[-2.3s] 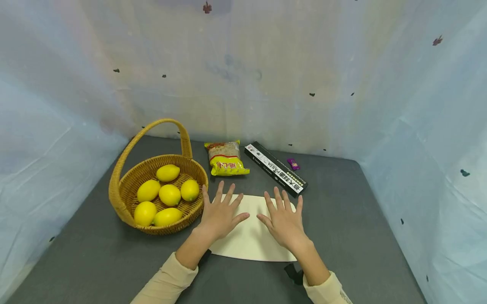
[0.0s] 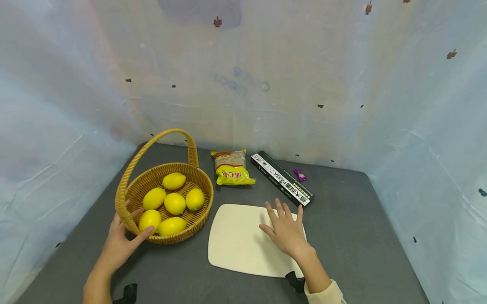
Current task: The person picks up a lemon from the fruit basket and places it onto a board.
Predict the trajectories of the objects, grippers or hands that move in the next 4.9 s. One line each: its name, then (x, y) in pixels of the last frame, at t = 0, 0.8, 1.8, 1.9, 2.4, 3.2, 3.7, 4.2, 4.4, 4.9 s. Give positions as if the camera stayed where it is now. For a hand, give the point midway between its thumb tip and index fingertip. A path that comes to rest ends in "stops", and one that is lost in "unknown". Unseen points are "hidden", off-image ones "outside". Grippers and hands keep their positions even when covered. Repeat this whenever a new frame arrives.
yellow lemon: (174, 181) (174, 181) (174, 181) (174, 181) (174, 181) (172, 187) (172, 186) (169, 177) (170, 175) (195, 178)
right hand: (260, 216) (234, 213) (172, 182) (169, 181) (159, 175) (163, 183) (162, 186) (160, 175) (161, 173) (187, 176)

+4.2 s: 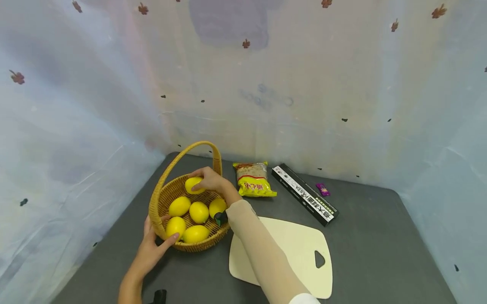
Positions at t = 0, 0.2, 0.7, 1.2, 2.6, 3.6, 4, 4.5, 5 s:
yellow lemon: (195, 185) (196, 184) (221, 187) (278, 217) (314, 237) (315, 235) (311, 235) stops
right hand: (186, 183) (187, 181) (211, 185) (268, 217) (304, 237) (305, 232) (305, 226) (283, 206) (238, 198)

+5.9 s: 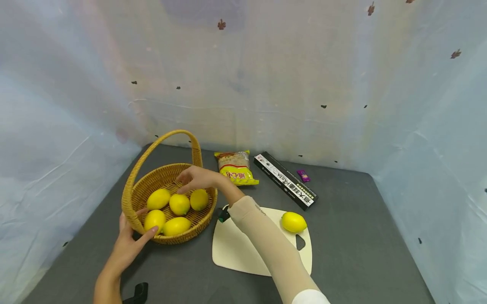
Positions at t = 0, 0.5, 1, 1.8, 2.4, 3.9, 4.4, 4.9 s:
yellow lemon: (180, 204) (180, 204) (179, 206) (182, 208) (183, 193) (264, 208) (266, 216) (267, 216)
right hand: (172, 187) (167, 195) (166, 203) (167, 210) (171, 192) (254, 206) (257, 214) (258, 215)

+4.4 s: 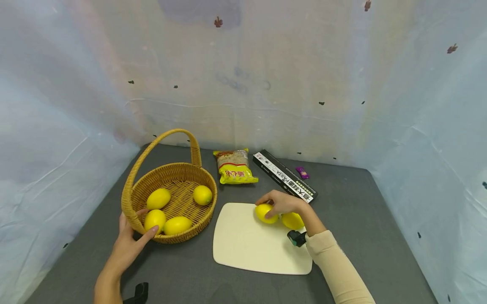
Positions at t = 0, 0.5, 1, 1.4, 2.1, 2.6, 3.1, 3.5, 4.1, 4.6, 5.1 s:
right hand: (257, 211) (258, 213) (257, 213) (256, 213) (255, 205) (242, 191) (214, 180) (190, 174) (182, 193) (185, 202) (188, 208)

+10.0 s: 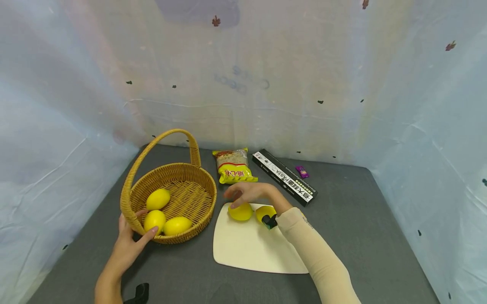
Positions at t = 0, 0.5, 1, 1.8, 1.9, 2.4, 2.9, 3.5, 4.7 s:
right hand: (224, 203) (213, 190) (187, 190) (164, 212) (163, 212) (165, 220) (163, 225) (168, 230) (169, 225)

